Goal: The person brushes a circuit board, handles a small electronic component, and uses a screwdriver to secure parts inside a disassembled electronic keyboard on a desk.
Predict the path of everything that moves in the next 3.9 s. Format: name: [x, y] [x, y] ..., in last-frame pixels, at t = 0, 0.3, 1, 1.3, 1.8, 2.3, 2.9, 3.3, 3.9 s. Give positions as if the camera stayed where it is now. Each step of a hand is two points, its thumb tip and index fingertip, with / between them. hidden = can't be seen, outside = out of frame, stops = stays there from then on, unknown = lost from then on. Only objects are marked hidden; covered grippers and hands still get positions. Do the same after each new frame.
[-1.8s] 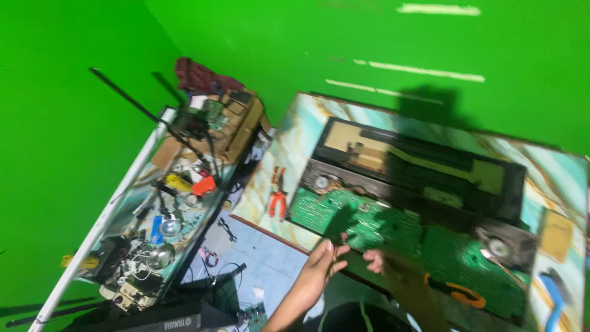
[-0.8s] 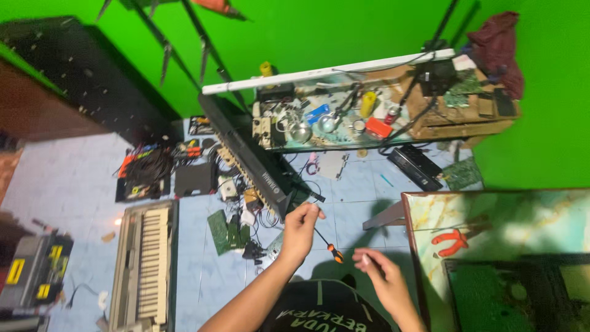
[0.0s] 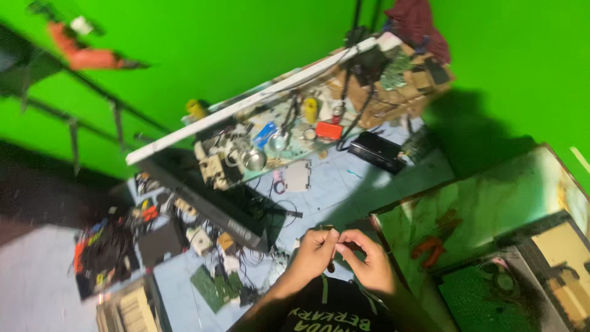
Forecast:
long screwdriver with orange and black handle: [331, 264] [339, 249] [363, 209] [412, 224] [459, 228] [498, 203] [554, 140] hidden hidden
left hand: [337, 232]/[334, 256] [330, 212]/[324, 225] [393, 193]/[392, 193] [444, 221]/[438, 224] [503, 245]/[496, 242] [557, 214]/[542, 213] outside [564, 210]/[559, 209] [548, 190]/[558, 191]
right hand: [338, 252]/[338, 243] [332, 224]/[333, 222] [396, 216]/[403, 207] [444, 239]/[451, 234] [515, 263]/[523, 262] [566, 228]/[574, 226] outside [558, 212]/[572, 217] [554, 215]/[572, 222]

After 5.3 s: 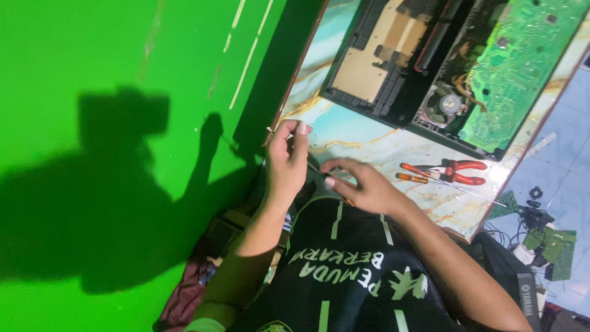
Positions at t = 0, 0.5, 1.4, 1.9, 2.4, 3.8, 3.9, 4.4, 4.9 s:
long screwdriver with orange and black handle: [324, 175] [333, 191] [409, 184] [400, 139] [493, 72] outside outside outside outside
small white rectangular circuit board: [312, 37] [312, 37] [312, 37] [312, 37] [312, 37] [312, 37] [312, 37] outside outside
left hand: [306, 128]/[309, 134] [310, 147]/[309, 131] [327, 192]/[333, 192] [346, 196]/[356, 205] [420, 149]/[429, 153] outside outside outside outside
right hand: [332, 180]/[328, 171] [344, 202]/[329, 194] [367, 184]/[358, 185] [373, 170]/[375, 174] [532, 29]/[544, 7] outside outside outside outside

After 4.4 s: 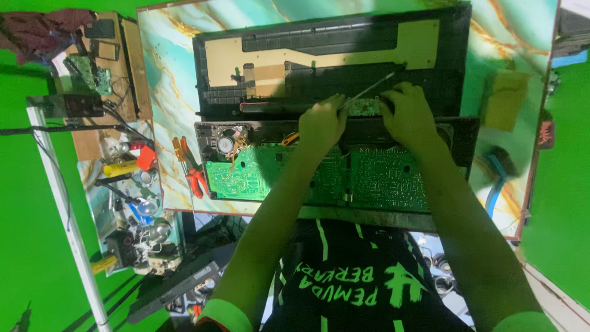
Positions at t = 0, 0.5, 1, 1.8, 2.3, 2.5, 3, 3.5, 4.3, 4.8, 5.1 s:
long screwdriver with orange and black handle: [336, 111] [328, 90] [312, 138] [300, 183] [309, 187] [311, 187] [340, 179] [369, 183] [336, 200] [266, 213] [242, 224]
small white rectangular circuit board: [365, 107] [367, 91] [372, 120] [358, 172] [360, 177] [363, 178] [388, 166] [415, 179] [383, 188] [307, 195] [277, 199]
blue long-handled brush: [497, 183] [497, 183] [497, 183] [497, 183] [497, 183] [497, 183] [497, 183] [474, 193] [439, 209] [371, 207] [345, 218]
left hand: [345, 111]/[340, 100] [342, 91]/[341, 87] [332, 129]/[338, 132] [317, 186]/[325, 160] [323, 183]/[336, 163] [325, 184]/[338, 167] [358, 175]/[364, 168] [390, 182]/[397, 171] [354, 198]/[360, 179] [281, 209]/[287, 191] [252, 217]/[262, 204]
right hand: [382, 105]/[382, 92] [394, 93]/[394, 83] [398, 129]/[399, 124] [390, 193]/[386, 190] [387, 202]/[385, 196] [391, 201]/[389, 195] [455, 178]/[457, 178] [470, 181]/[485, 177] [452, 202]/[464, 188] [331, 227]/[355, 199] [305, 240]/[324, 206]

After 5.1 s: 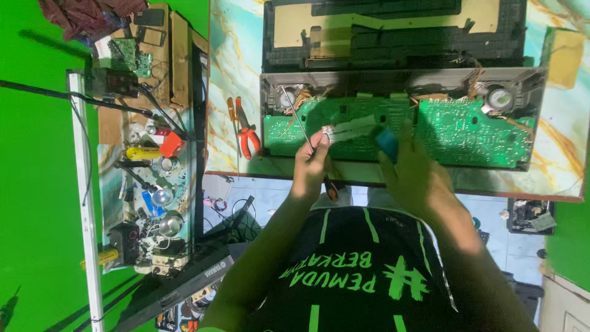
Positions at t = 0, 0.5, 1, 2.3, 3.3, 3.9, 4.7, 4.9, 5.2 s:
long screwdriver with orange and black handle: [313, 150] [313, 162] [311, 162] [317, 163] [320, 130] [333, 163] [337, 156] [341, 158] [347, 149]
small white rectangular circuit board: [350, 129] [346, 146] [352, 142] hidden [358, 157] [351, 143] [350, 154] [355, 162] [355, 164]
blue long-handled brush: [406, 171] [403, 174] [378, 181] [392, 175] [378, 145] [381, 164] [404, 170] [414, 169] [414, 171]
left hand: [326, 140]/[335, 132] [325, 148]/[333, 146] [323, 148]/[329, 143] [334, 155]/[339, 148] [337, 138]/[346, 132] [330, 142]/[349, 146] [340, 146]/[355, 156] [344, 150]/[362, 164] [348, 149]/[363, 158]
right hand: [384, 160]/[409, 123] [375, 161]/[385, 164] [368, 165]/[370, 149] [364, 160]/[347, 132] [369, 158]/[369, 142] [361, 147]/[366, 133] [378, 166]/[372, 138] [381, 158]/[371, 132] [384, 151]/[376, 126]

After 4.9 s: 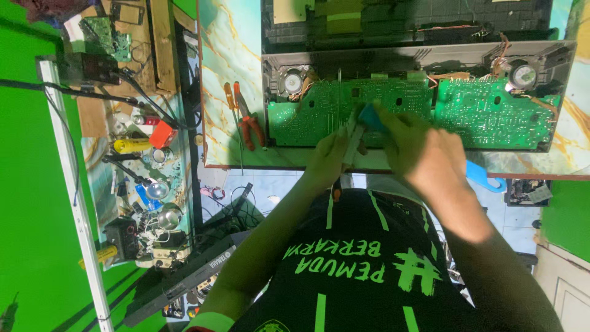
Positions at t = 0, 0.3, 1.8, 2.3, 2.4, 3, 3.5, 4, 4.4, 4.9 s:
long screwdriver with orange and black handle: [338, 136] [344, 127] [334, 136] [329, 128] [331, 128] [344, 128] [360, 126] [371, 132] [375, 133] [373, 138]
small white rectangular circuit board: [353, 140] [354, 143] [347, 145] [347, 137] [349, 133] [363, 127] [380, 133] [396, 133] [400, 133] [397, 139]
blue long-handled brush: [426, 149] [426, 152] [418, 155] [424, 151] [433, 144] [457, 130] [481, 143] [527, 117] [539, 114] [509, 116]
left hand: [342, 128]/[361, 142] [346, 126]/[362, 136] [339, 126]/[355, 145] [332, 125]/[350, 146] [333, 126]/[351, 147] [343, 113]/[361, 133] [356, 121]/[389, 139] [367, 130]/[409, 127] [376, 133]/[413, 126] [377, 134]/[411, 128]
right hand: [383, 135]/[370, 107] [385, 127]/[376, 100] [377, 134]/[374, 105] [380, 136]/[368, 98] [378, 126]/[374, 83] [406, 135]/[399, 100] [414, 124]/[411, 81] [460, 96]/[470, 49] [458, 109]/[463, 60] [442, 108]/[449, 76]

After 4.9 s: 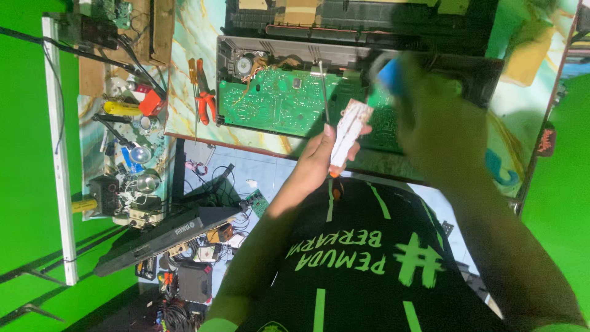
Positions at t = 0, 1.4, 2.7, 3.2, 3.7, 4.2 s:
long screwdriver with orange and black handle: [328, 129] [315, 128] [314, 130] [306, 132] [312, 131] [317, 131]
small white rectangular circuit board: [349, 134] [355, 124] [346, 117] [336, 116] [343, 118] [350, 124]
blue long-handled brush: [444, 124] [398, 144] [420, 136] [409, 146] [418, 143] [427, 114]
left hand: [329, 125]/[366, 127] [349, 125]/[350, 129] [339, 118]/[339, 125] [329, 117]/[332, 122] [336, 122]/[338, 129] [339, 126]/[339, 134]
right hand: [389, 109]/[400, 80] [381, 109]/[379, 143] [367, 138]/[366, 107] [355, 150]/[350, 123] [360, 142]/[357, 113] [361, 126]/[364, 96]

